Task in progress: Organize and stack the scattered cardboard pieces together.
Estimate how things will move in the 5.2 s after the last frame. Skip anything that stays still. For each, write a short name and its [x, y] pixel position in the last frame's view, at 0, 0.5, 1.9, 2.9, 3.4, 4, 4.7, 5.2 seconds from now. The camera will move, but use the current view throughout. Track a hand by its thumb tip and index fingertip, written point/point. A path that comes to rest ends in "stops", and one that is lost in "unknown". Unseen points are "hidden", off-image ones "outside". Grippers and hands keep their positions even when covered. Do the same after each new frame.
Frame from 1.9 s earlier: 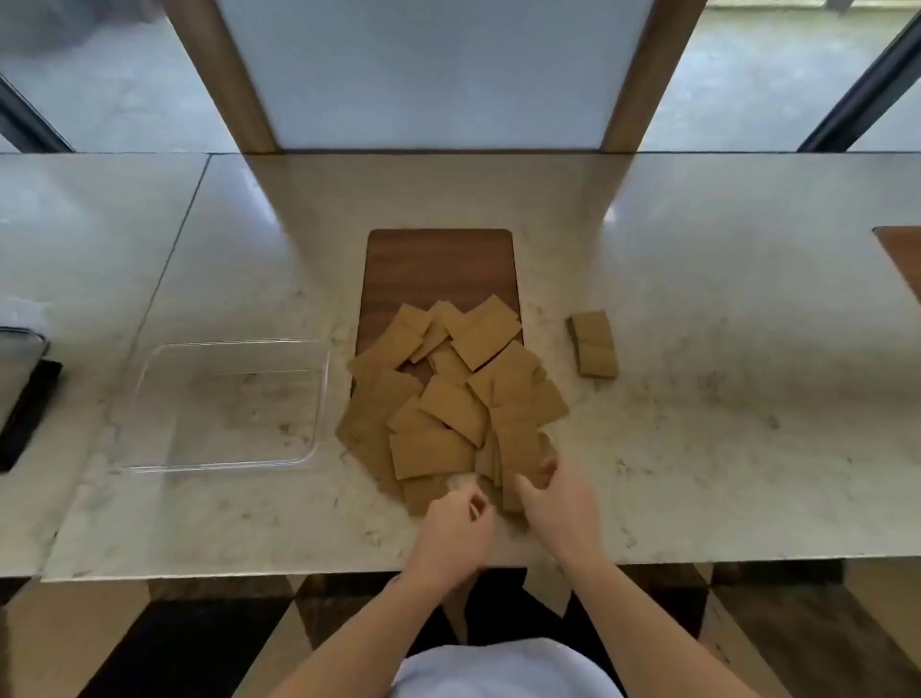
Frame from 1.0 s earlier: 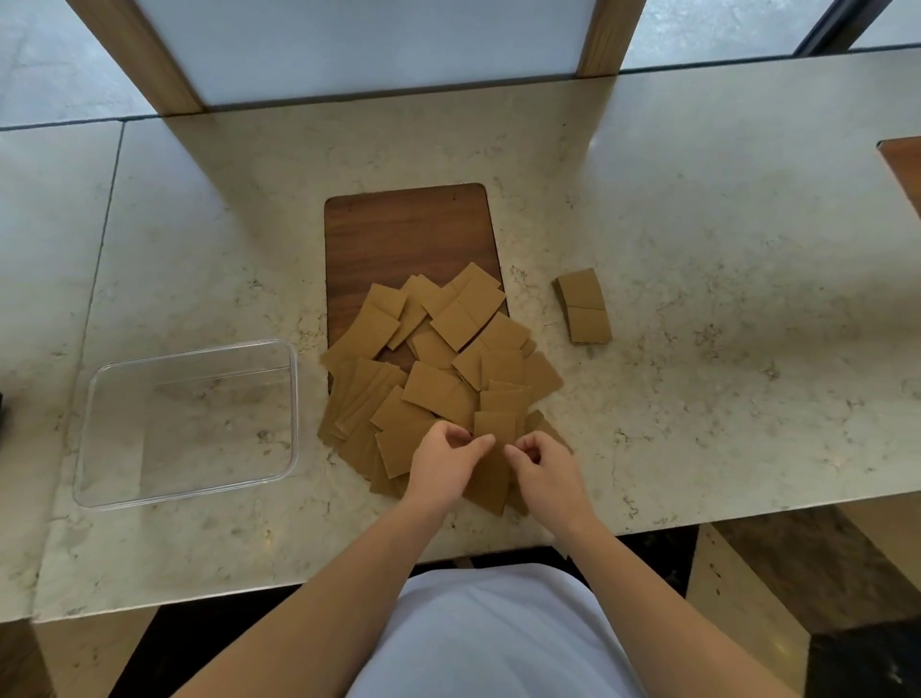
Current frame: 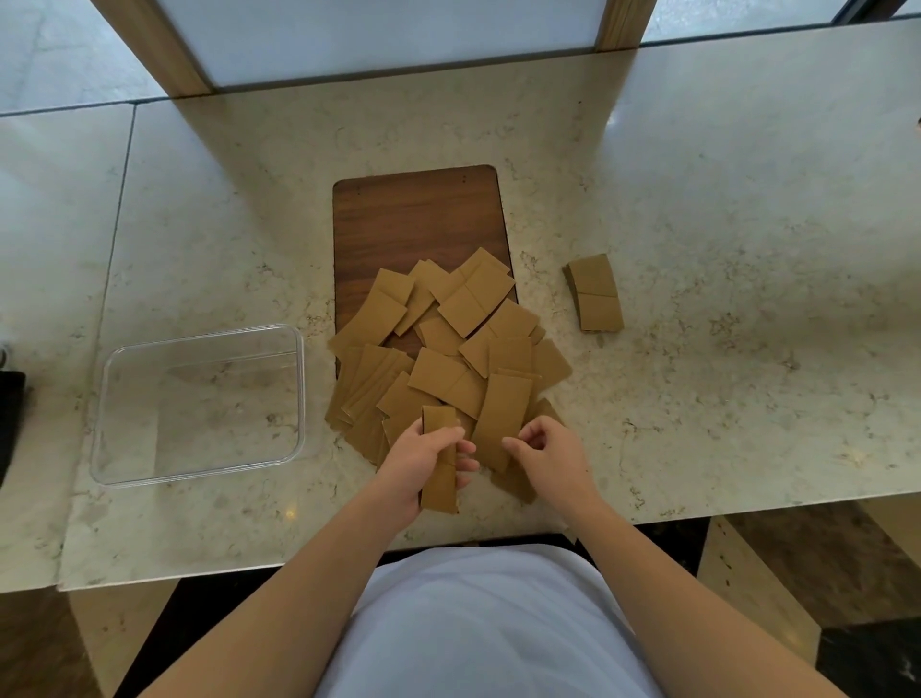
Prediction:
stack of brown cardboard sleeves: [440, 459] [427, 456] [436, 476] [446, 469] [430, 462] [451, 478] [434, 475] [442, 471]
brown cardboard sleeve: hidden hidden hidden [507, 393] [506, 389] [458, 472] hidden hidden
brown cardboard sleeve: hidden hidden [516, 471] [516, 471] [516, 471] [516, 471] [520, 473] [529, 440]
left hand: [464, 430]/[460, 428] [437, 423]/[436, 419] [455, 437]/[464, 412] [466, 441]/[470, 414] [420, 415]/[441, 399] [479, 462]/[477, 415] [451, 442]/[451, 423] [466, 429]/[461, 421]
right hand: [505, 438]/[519, 445] [510, 413]/[535, 400] [497, 407]/[513, 360] [489, 366]/[487, 353] [504, 367]/[516, 346] [479, 424]/[480, 422] [515, 457]/[555, 425] [561, 417]/[554, 427]

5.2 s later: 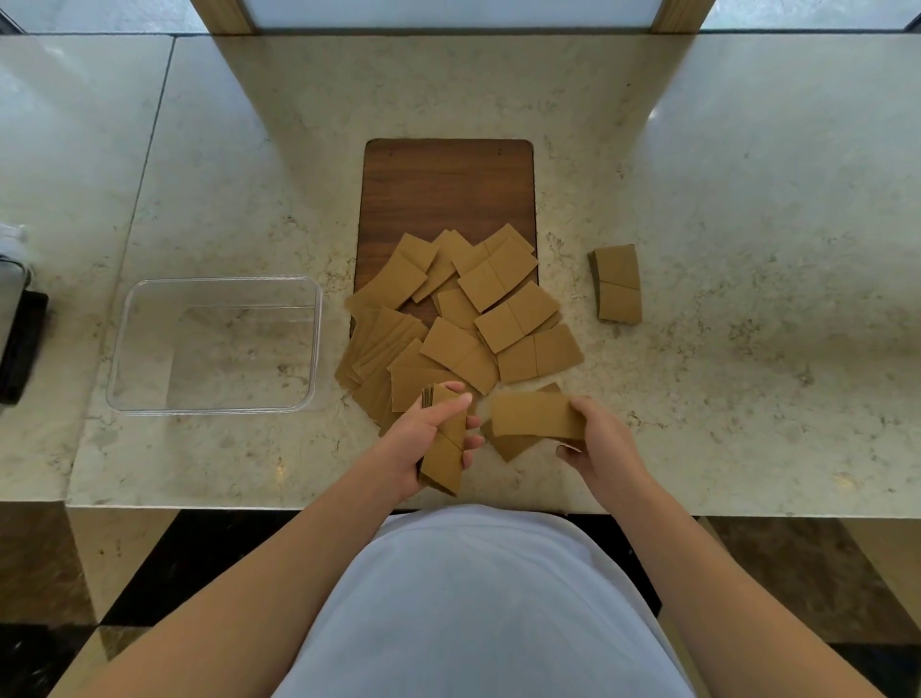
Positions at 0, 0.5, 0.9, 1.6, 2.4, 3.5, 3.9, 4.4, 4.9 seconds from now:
stack of brown cardboard sleeves: [445, 439] [444, 433] [435, 433] [422, 443] [411, 426] [439, 440] [428, 438] [429, 443] [443, 435]
brown cardboard sleeve: [537, 416] [450, 429] hidden hidden hidden hidden hidden hidden hidden
brown cardboard sleeve: [515, 440] [515, 440] [520, 424] [476, 403] hidden hidden hidden hidden hidden
brown cardboard sleeve: [517, 317] [517, 317] [517, 317] [517, 317] [513, 317] [443, 432] hidden hidden hidden
brown cardboard sleeve: [540, 354] [540, 354] [540, 354] [540, 354] [540, 354] [521, 354] [536, 355] [467, 424] hidden
left hand: [473, 401]/[469, 393] [453, 406]/[456, 376] [447, 388]/[459, 371] [432, 386]/[442, 386] [418, 371]/[427, 366] [467, 413]/[468, 392] [438, 377]/[447, 382] [398, 366]/[467, 384] [449, 377]/[468, 375]
right hand: [568, 401]/[560, 410] [467, 456]/[475, 477] [526, 409]/[569, 387] [516, 410]/[508, 408] [507, 320]/[560, 284] [490, 373]/[503, 350] [543, 355]/[579, 344] [475, 380]/[470, 366] [502, 342]/[530, 326]

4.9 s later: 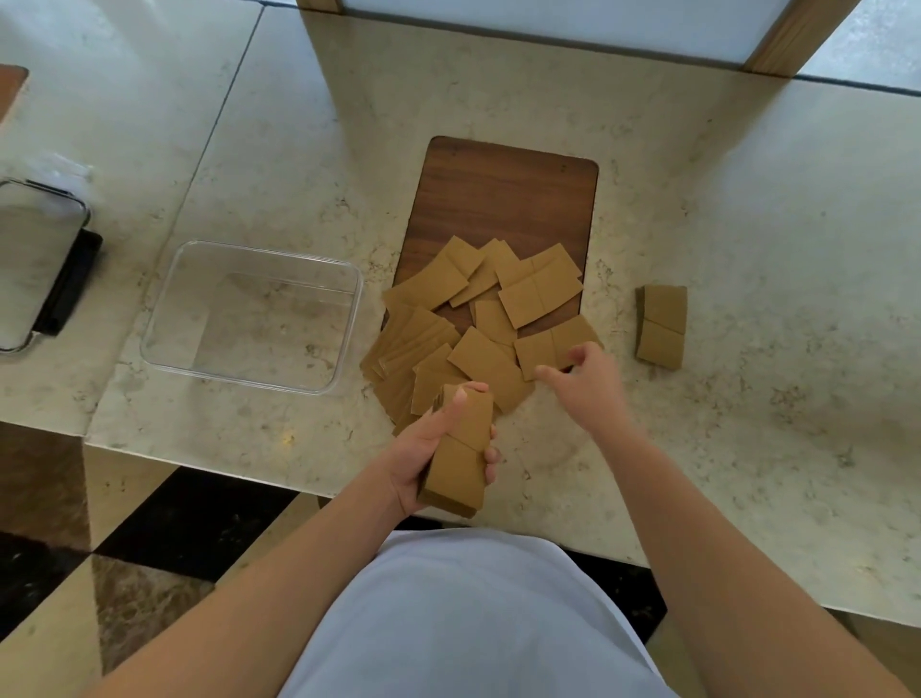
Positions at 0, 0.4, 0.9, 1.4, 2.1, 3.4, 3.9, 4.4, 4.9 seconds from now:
stack of brown cardboard sleeves: [459, 450] [444, 437] [465, 455] [434, 457] [429, 448] [415, 451] [397, 435] [388, 441] [371, 449]
brown cardboard sleeve: [555, 347] [548, 358] [496, 434] hidden hidden hidden hidden hidden hidden
brown cardboard sleeve: [489, 367] [489, 367] [489, 367] [481, 362] [479, 408] hidden hidden hidden hidden
brown cardboard sleeve: hidden hidden hidden [446, 383] hidden [419, 425] hidden hidden hidden
brown cardboard sleeve: hidden hidden hidden hidden [431, 380] [431, 380] [447, 391] [439, 389] hidden
left hand: [477, 394]/[494, 393] [444, 373]/[465, 385] [477, 386]/[504, 401] [465, 446]/[461, 398] [448, 406]/[456, 388] [435, 404]/[436, 395] [401, 381]/[408, 374] [364, 375]/[395, 378] [383, 419]/[382, 384]
right hand: [533, 364]/[563, 352] [541, 353]/[598, 332] [507, 391]/[509, 379] [476, 387]/[511, 362] [483, 398]/[469, 403] [435, 425]/[438, 418] [460, 408]/[490, 395] [479, 390]/[481, 385] [442, 412]/[458, 433]

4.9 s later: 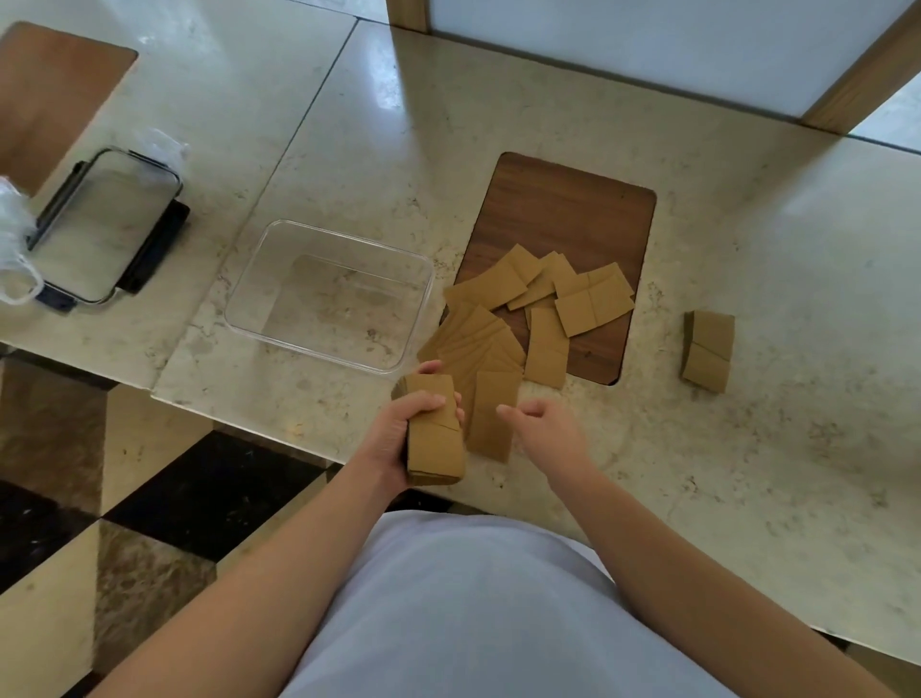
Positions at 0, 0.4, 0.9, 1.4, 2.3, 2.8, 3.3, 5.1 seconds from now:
stack of brown cardboard sleeves: [433, 429] [427, 436] [456, 432] [452, 419] [448, 426] [441, 431] [436, 445] [447, 449]
brown cardboard sleeve: [494, 414] [487, 415] [466, 423] hidden hidden hidden hidden hidden
brown cardboard sleeve: hidden hidden [517, 392] [513, 396] [451, 410] hidden hidden hidden
brown cardboard sleeve: hidden hidden [487, 351] [487, 351] [487, 351] [486, 377] [506, 376] [434, 429]
left hand: [448, 402]/[448, 370] [443, 390]/[439, 387] [476, 390]/[476, 380] [465, 400]/[465, 367] [448, 357]/[492, 377] [442, 370]/[460, 381] [454, 388]/[464, 396] unknown
right hand: [498, 404]/[510, 427] [477, 410]/[508, 409] [465, 402]/[476, 410] [513, 393]/[553, 380] [457, 384]/[460, 368] [492, 392]/[523, 373] [532, 375]/[533, 374] [435, 366]/[454, 382]

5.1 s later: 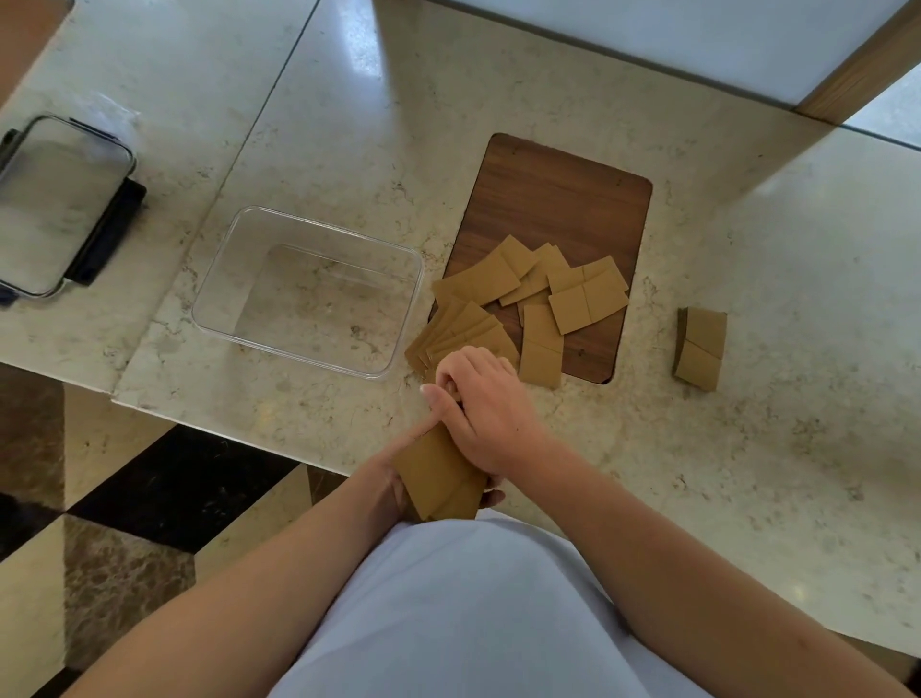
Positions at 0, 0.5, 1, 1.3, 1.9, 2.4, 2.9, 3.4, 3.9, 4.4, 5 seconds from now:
stack of brown cardboard sleeves: [443, 463] [435, 445] [421, 444] [430, 444] [435, 416] [426, 418] [431, 431] [463, 432] [437, 414] [440, 437] [460, 421]
brown cardboard sleeve: [485, 344] [474, 369] [503, 362] [440, 411] hidden hidden hidden hidden hidden hidden hidden
brown cardboard sleeve: hidden hidden [470, 339] [470, 339] [470, 339] [467, 341] [499, 357] [470, 399] hidden hidden hidden
brown cardboard sleeve: hidden hidden hidden hidden hidden hidden [468, 340] [468, 340] [467, 341] [490, 334] [467, 400]
right hand: [430, 377]/[449, 390] [468, 382]/[507, 361] [530, 328]/[527, 323] [442, 376]/[447, 369] [483, 340]/[501, 342] [466, 355]/[508, 336] [534, 339]/[540, 341] [459, 359]/[466, 360] [468, 349]/[507, 328] [511, 307]/[511, 303] [457, 357]/[453, 348]

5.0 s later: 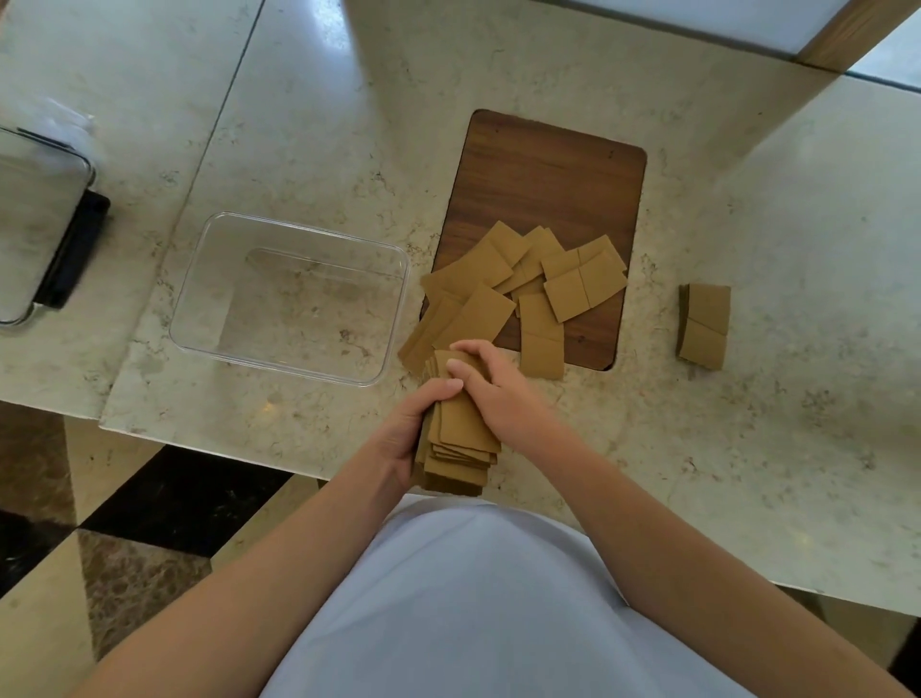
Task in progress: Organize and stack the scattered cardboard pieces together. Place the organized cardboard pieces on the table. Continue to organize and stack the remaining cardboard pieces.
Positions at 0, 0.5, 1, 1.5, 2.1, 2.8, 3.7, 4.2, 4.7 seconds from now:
stack of brown cardboard sleeves: [459, 425] [494, 410] [654, 379] [737, 319] [728, 320] stops
brown cardboard sleeve: [476, 319] [476, 319] [476, 319] [476, 319] [476, 319] [476, 319] [476, 319] [467, 338] [492, 364]
left hand: [469, 389]/[483, 391] [507, 377]/[522, 375] [685, 353]/[648, 353] [746, 303]/[728, 304] [754, 307]/[719, 308] [676, 304]/[674, 309] [455, 367]/[447, 363] [455, 393]/[420, 352] [453, 398]/[418, 352]
right hand: [451, 359]/[447, 348] [510, 344]/[515, 338] [677, 362]/[631, 379] [758, 300]/[736, 304] [738, 313]/[730, 307] [785, 299]/[802, 288] [479, 310]/[498, 280] [476, 326]/[509, 308] [506, 360]/[505, 362]

